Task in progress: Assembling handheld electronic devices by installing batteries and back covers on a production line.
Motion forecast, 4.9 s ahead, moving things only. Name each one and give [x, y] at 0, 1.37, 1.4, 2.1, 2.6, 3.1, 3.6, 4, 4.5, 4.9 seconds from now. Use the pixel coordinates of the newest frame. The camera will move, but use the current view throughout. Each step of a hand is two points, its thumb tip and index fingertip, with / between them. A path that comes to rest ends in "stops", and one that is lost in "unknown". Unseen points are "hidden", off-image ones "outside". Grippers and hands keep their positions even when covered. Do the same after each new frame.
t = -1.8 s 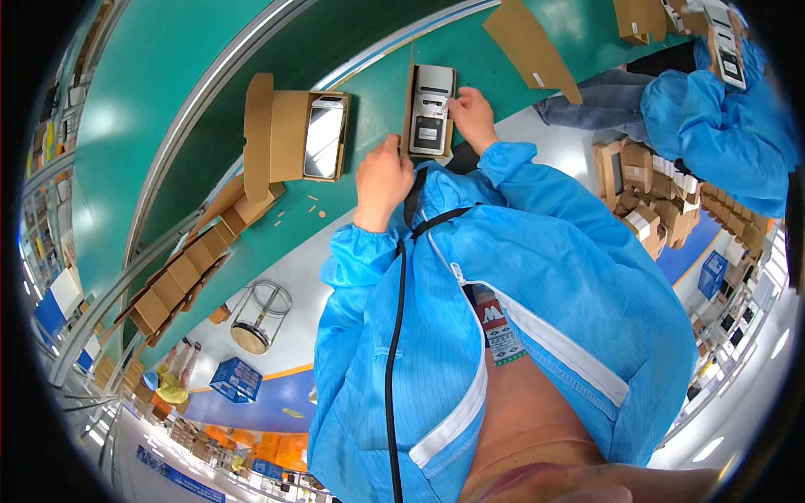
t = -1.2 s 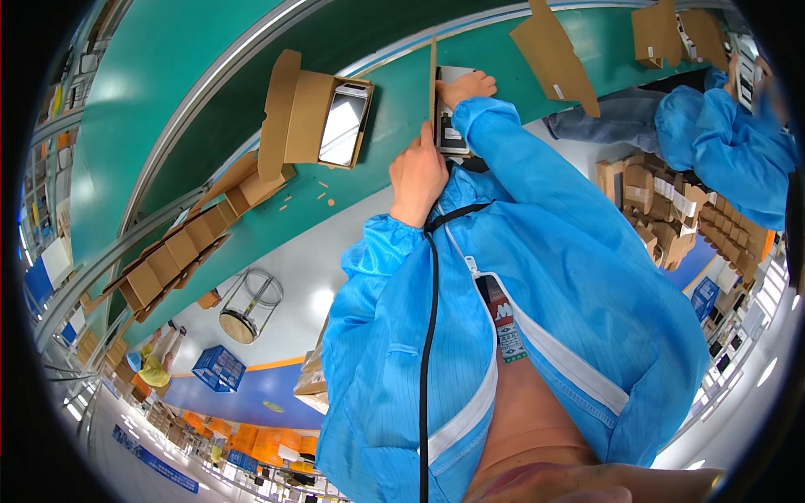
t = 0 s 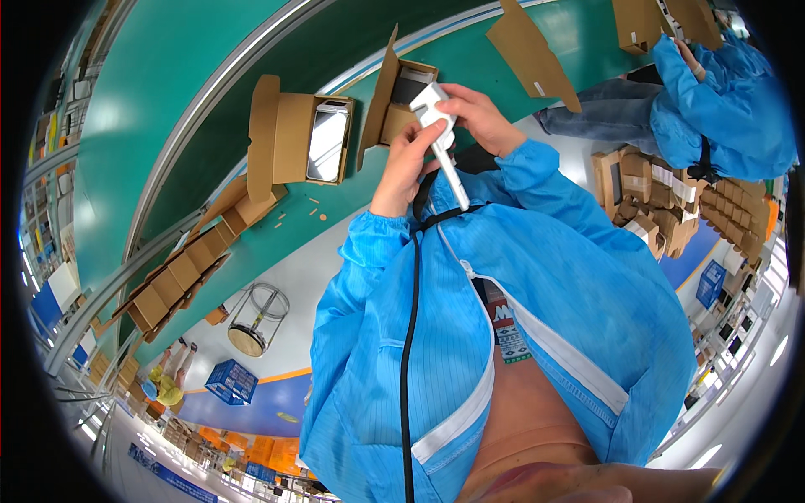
white handheld terminal: [439, 132] [363, 126] [364, 125] [372, 134] [380, 140] [393, 143] [398, 141] [395, 141] [388, 142] [347, 183]
black battery: hidden [440, 141] [441, 141] [445, 180] [418, 177] [428, 181] [430, 180] [429, 189] [420, 179] [381, 208]
left hand: [439, 121]/[439, 124] [318, 112]/[363, 87] [319, 112]/[365, 86] [316, 125]/[382, 87] [323, 128]/[386, 89] [338, 124]/[396, 88] [343, 119]/[405, 87] [341, 119]/[404, 88] [340, 130]/[392, 99] [300, 182]/[339, 144]
right hand: [443, 96]/[431, 91] [434, 140]/[434, 135] [436, 143]/[435, 138] [446, 182]/[441, 188] [435, 214]/[416, 187] [438, 217]/[432, 182] [448, 213]/[433, 171] [448, 227]/[435, 190] [455, 143]/[462, 123] [418, 89]/[414, 83]

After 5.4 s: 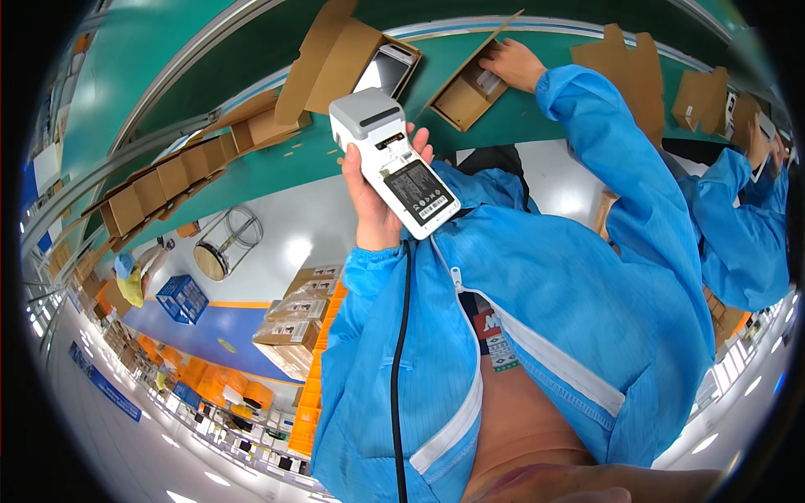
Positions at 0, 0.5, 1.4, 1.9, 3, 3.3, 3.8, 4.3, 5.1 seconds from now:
white handheld terminal: [391, 158] [437, 118] [466, 116] [498, 114] [483, 111] [491, 121] [502, 108] stops
black battery: [419, 192] [458, 160] [483, 170] hidden hidden hidden hidden hidden hidden
grey back cover with QR label: [485, 78] [578, 149] [578, 234] [612, 252] [577, 238] [565, 230] [644, 234] [644, 222] [631, 226]
left hand: [345, 145]/[393, 120] [393, 90]/[444, 76] [437, 92]/[482, 68] [488, 105]/[502, 65] [455, 79]/[498, 72] [479, 93]/[509, 85] [496, 110]/[502, 59] [485, 93]/[495, 52] [489, 100]/[509, 53]
right hand: [496, 65]/[482, 61] [550, 125]/[554, 113] [518, 170]/[528, 129] [517, 196]/[539, 147] [520, 203]/[511, 161] [518, 193]/[510, 156] [551, 184]/[565, 140] [574, 173]/[567, 136] [566, 164]/[546, 147]

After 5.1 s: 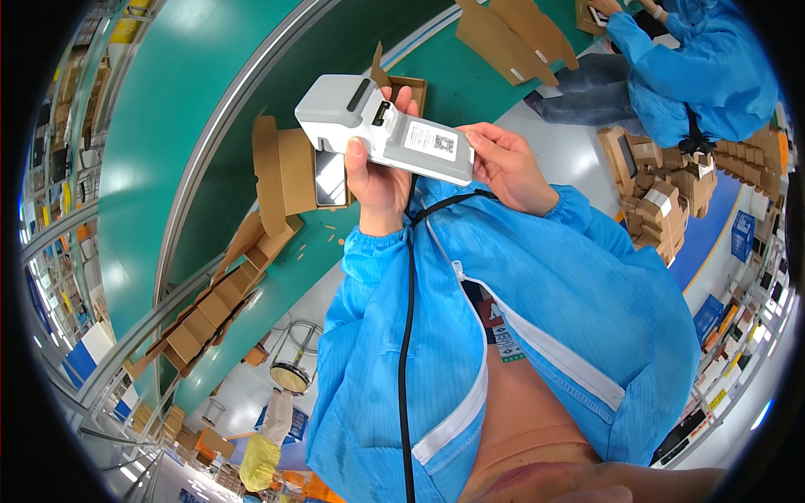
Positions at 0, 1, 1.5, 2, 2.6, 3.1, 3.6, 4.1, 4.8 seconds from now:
white handheld terminal: [384, 127] [386, 122] [413, 127] [397, 103] [394, 105] [389, 121] [383, 146] [378, 170] [344, 191]
open cardboard box: [406, 91] [406, 91] [406, 91] [406, 91] [406, 91] [368, 118] [359, 150] [356, 172] [331, 191]
grey back cover with QR label: [430, 145] [431, 137] [435, 160] hidden hidden hidden hidden hidden hidden
open cardboard box: [307, 171] [307, 171] [307, 171] [307, 171] [307, 171] [307, 171] [308, 173] [326, 169] [324, 154]
left hand: [351, 137]/[365, 88] [369, 115]/[377, 92] [388, 105]/[423, 101] [417, 114]/[380, 105] [406, 118]/[382, 102] [366, 185]/[342, 200] [350, 196]/[306, 207] [331, 199]/[298, 187] [330, 211]/[318, 203]
right hand: [475, 133]/[453, 132] [465, 140]/[444, 135] [475, 135]/[462, 145] [452, 130]/[448, 138] [471, 131]/[468, 138] [413, 85]/[415, 77] [409, 107]/[397, 103] [415, 143]/[406, 129] [371, 161]/[361, 127]

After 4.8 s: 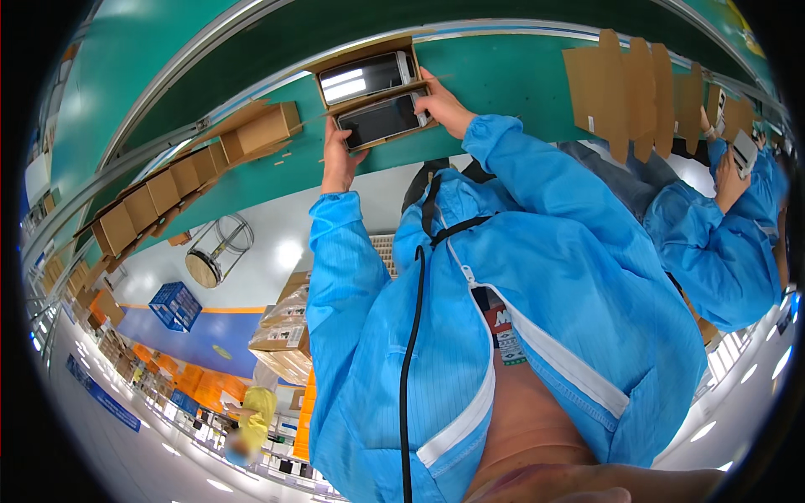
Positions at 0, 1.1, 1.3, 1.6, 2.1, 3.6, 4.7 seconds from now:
white handheld terminal: [382, 119] [366, 63] [345, 72] [337, 73] stops
open cardboard box: [382, 119] [366, 64] [345, 72] [336, 72] stops
open cardboard box: [594, 92] [594, 92] [594, 92] [594, 92] [577, 100] [570, 92] [570, 92]
white handheld terminal: hidden hidden hidden hidden [596, 83] [481, 147] [468, 128]
left hand: [348, 128]/[335, 109] [317, 84]/[312, 76] [301, 91]/[308, 86] [317, 118]/[323, 116] [543, 147]/[532, 102] [471, 116]/[483, 96] [451, 105]/[439, 84]
right hand: [424, 104]/[430, 63] [407, 74]/[416, 48] [395, 85]/[403, 60] [499, 86]/[511, 59] [565, 98]/[572, 95] [509, 83]/[514, 74] [562, 87]/[552, 80]

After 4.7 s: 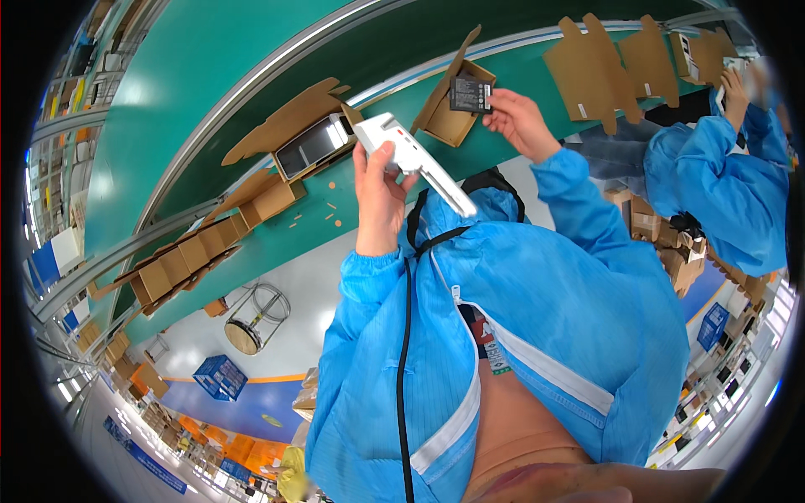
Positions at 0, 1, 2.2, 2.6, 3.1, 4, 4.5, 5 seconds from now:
white handheld terminal: [411, 158] [441, 110] [450, 128] [407, 188] [386, 195] [420, 168] [421, 164] [402, 156]
black battery: [470, 96] [481, 119] [485, 145] hidden hidden [437, 208] [444, 202] [425, 189]
grey back cover with QR label: hidden hidden [471, 90] [463, 88] [458, 99] [439, 140] [437, 135] [458, 139]
left hand: [386, 144]/[382, 132] [419, 89]/[393, 110] [424, 110]/[406, 117] [382, 170]/[388, 158] [354, 189]/[364, 175] [376, 133]/[393, 123] [367, 134]/[428, 113] [348, 128]/[400, 109]
right hand: [494, 97]/[485, 95] [490, 131]/[503, 132] [513, 153]/[518, 134] [463, 97]/[458, 90] [438, 125]/[426, 114] [450, 111]/[428, 117] [449, 109]/[438, 113] [473, 112]/[470, 86]

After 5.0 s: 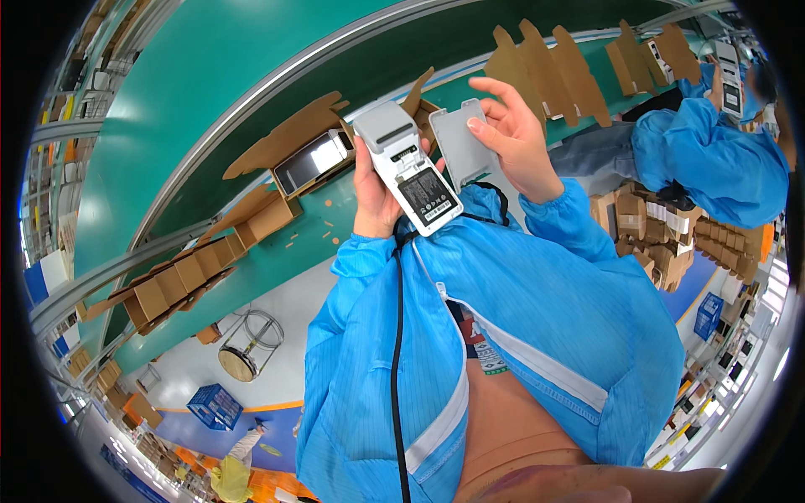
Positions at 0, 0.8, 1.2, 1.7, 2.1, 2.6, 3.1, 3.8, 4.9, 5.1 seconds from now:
white handheld terminal: [405, 165] [402, 144] [407, 145] [412, 147] [390, 134] [392, 132] [391, 135] [391, 135] [407, 140] [447, 126]
grey back cover with QR label: [463, 142] [438, 176] [436, 175] [435, 181] [435, 156] [438, 156] [437, 154] [431, 156] [445, 170] hidden
left hand: [352, 138]/[401, 120] [338, 116]/[394, 92] [344, 112]/[403, 89] [351, 111]/[405, 90] [317, 126]/[364, 85] [322, 134]/[353, 84] [321, 143]/[347, 91] [299, 129]/[343, 77] [364, 118]/[394, 89] [471, 121]/[426, 97]
right hand: [475, 118]/[470, 95] [484, 187]/[464, 180] [491, 193]/[457, 175] [455, 221]/[442, 178] [492, 151]/[479, 121] [478, 148]/[462, 139] [469, 181]/[461, 134] [482, 176]/[473, 138] [485, 161]/[466, 159] [509, 161]/[494, 163]

